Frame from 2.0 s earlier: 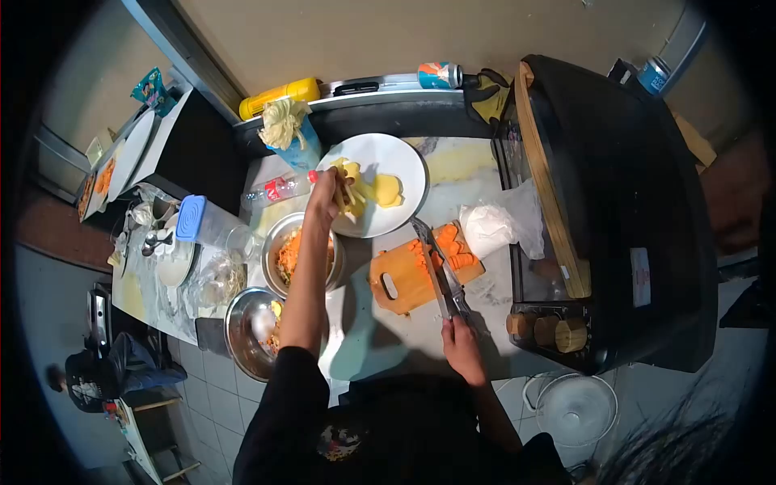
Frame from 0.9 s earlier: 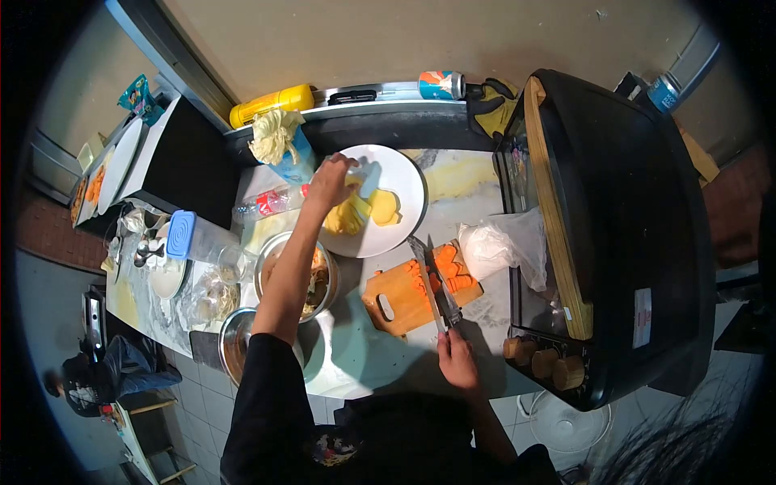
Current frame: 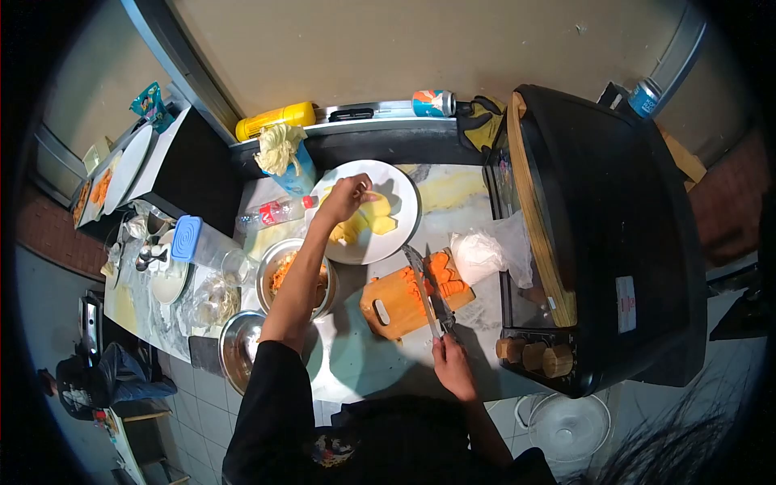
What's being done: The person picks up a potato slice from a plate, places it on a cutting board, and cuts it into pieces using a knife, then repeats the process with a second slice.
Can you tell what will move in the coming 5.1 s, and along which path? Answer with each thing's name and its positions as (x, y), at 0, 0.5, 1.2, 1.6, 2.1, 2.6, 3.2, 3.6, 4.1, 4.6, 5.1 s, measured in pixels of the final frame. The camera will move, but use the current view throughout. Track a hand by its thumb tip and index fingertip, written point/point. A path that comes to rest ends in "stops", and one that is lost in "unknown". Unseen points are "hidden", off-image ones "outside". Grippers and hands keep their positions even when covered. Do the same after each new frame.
long kitchen knife: (429, 310) (421, 317) stops
round potato slice: (375, 205) (342, 219) (350, 273) (384, 290) (385, 296) (388, 299) (388, 292) (390, 300) stops
left hand: (375, 199)/(367, 190) (332, 209)/(345, 206) (344, 254)/(364, 268) (390, 296)/(386, 284) (391, 298)/(383, 284) (391, 294)/(382, 285) (382, 294)/(386, 284) (392, 318)/(403, 306) (397, 316)/(388, 296) (400, 317)/(394, 294) (401, 318)/(396, 295)
right hand: (435, 340)/(439, 345) (429, 348)/(433, 354) (430, 351)/(433, 355) (433, 352)/(435, 355) (429, 355)/(433, 359) (427, 355)/(432, 359) (427, 351)/(431, 354) (428, 351)/(432, 355) (427, 352)/(434, 351) (424, 351)/(432, 349) (421, 357)/(432, 348)

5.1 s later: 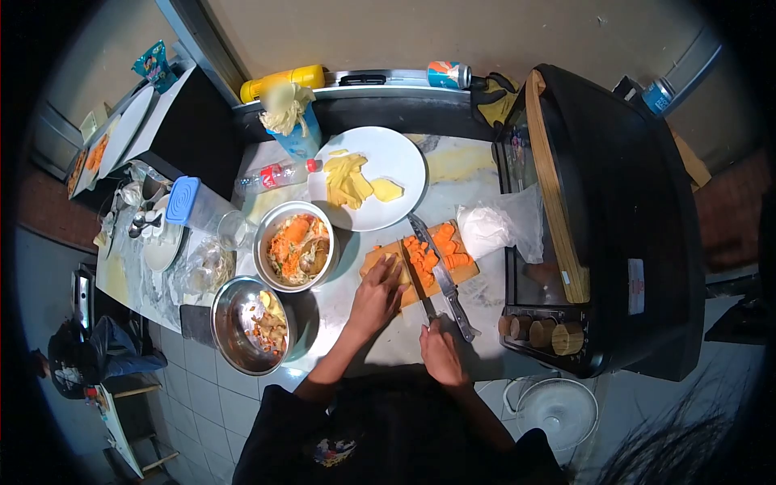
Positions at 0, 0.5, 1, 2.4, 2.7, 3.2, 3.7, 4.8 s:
right hand: (422, 331)/(433, 323) (420, 327)/(430, 325) (419, 327)/(431, 323) (418, 323)/(428, 328) (416, 313)/(425, 316) (422, 333)/(431, 330) (414, 322)/(424, 319) (414, 314)/(423, 317)

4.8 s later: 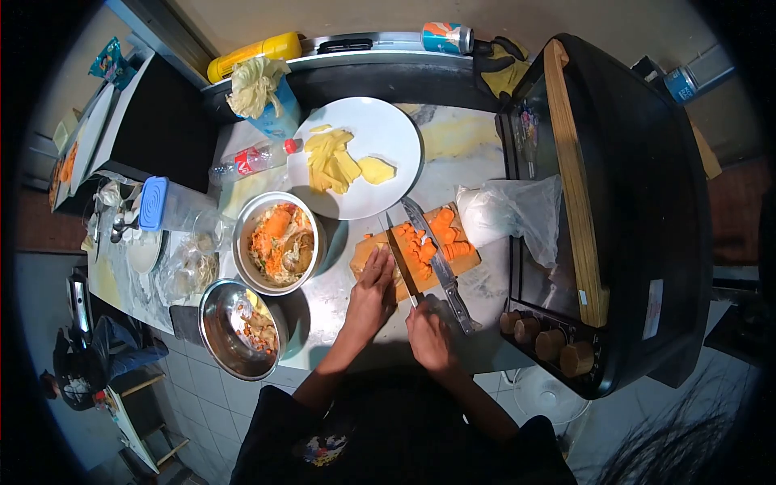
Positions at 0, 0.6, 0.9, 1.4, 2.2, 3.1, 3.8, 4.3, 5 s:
long kitchen knife: (407, 276) (407, 282) (402, 269) (412, 292) (414, 297) (411, 289) stops
right hand: (410, 310)/(420, 311) (412, 322)/(422, 322) (405, 305)/(415, 307) (420, 335)/(424, 340) (422, 345)/(429, 341) (414, 329)/(423, 329) (406, 331)/(418, 326) stops

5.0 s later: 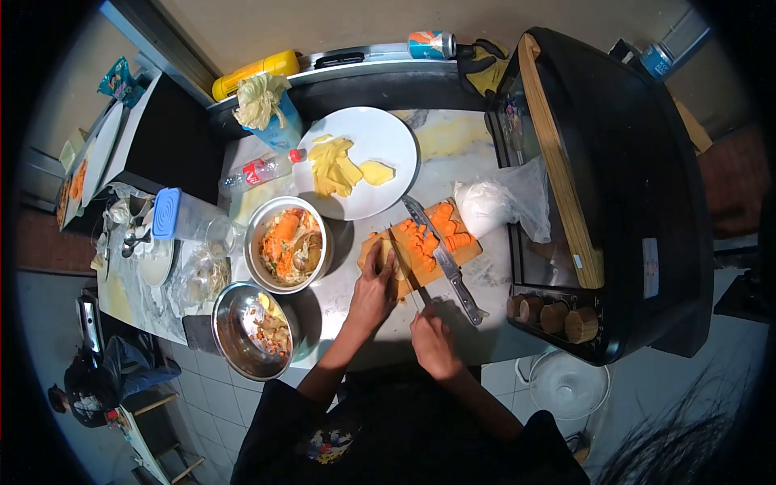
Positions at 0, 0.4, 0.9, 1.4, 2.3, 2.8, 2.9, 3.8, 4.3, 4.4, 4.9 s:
long kitchen knife: (412, 281) (419, 299) (407, 277) (406, 272) (403, 272) (405, 271) (407, 268) (401, 267) stops
right hand: (413, 319)/(423, 321) (422, 334)/(433, 335) (417, 316)/(424, 315) (411, 311)/(422, 312) (411, 314)/(419, 312) (415, 309)/(422, 309) (415, 307)/(422, 306) (407, 310)/(415, 307) (405, 310)/(415, 308) (405, 312)/(415, 309) (404, 309)/(409, 316)

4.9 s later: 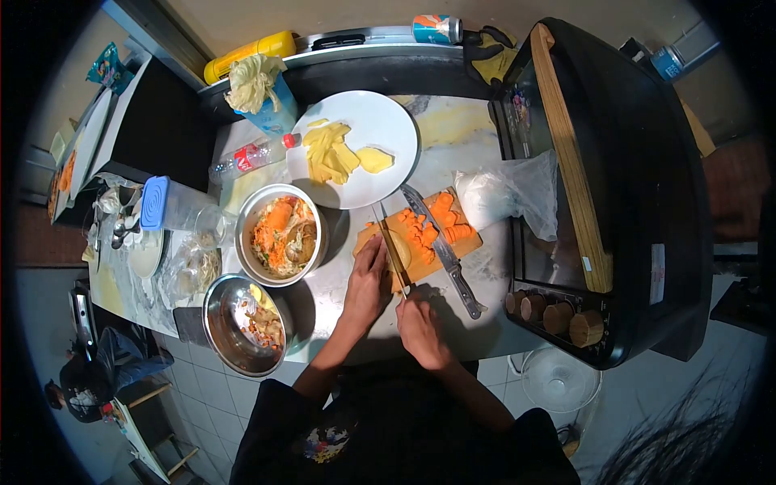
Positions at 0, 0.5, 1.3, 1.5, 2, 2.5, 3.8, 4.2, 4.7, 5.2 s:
long kitchen knife: (395, 257) (395, 258) (401, 273) (395, 259) (401, 271) (396, 256) stops
right hand: (401, 303)/(406, 310) (399, 301)/(408, 304) (404, 311)/(412, 316) (400, 295)/(406, 300) (405, 308)/(413, 309) (402, 294)/(410, 295) (402, 298)/(410, 298) (399, 302)/(408, 300) (399, 301)/(407, 302) (396, 293)/(403, 295)

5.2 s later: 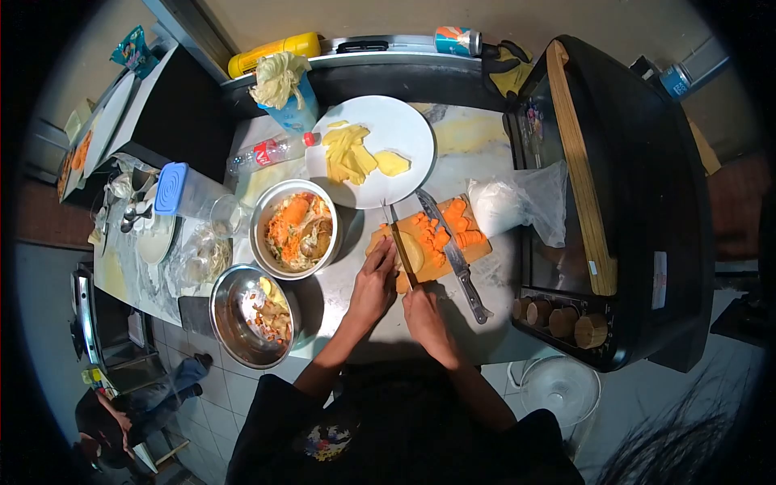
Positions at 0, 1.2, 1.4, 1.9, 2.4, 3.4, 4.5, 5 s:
long kitchen knife: (404, 256) (405, 260) (411, 275) (406, 264) (409, 277) (404, 260) stops
right hand: (405, 294)/(412, 296) (407, 300)/(412, 305) (410, 313)/(415, 318) (406, 301)/(413, 308) (413, 313)/(417, 321) (407, 297)/(413, 302) stops

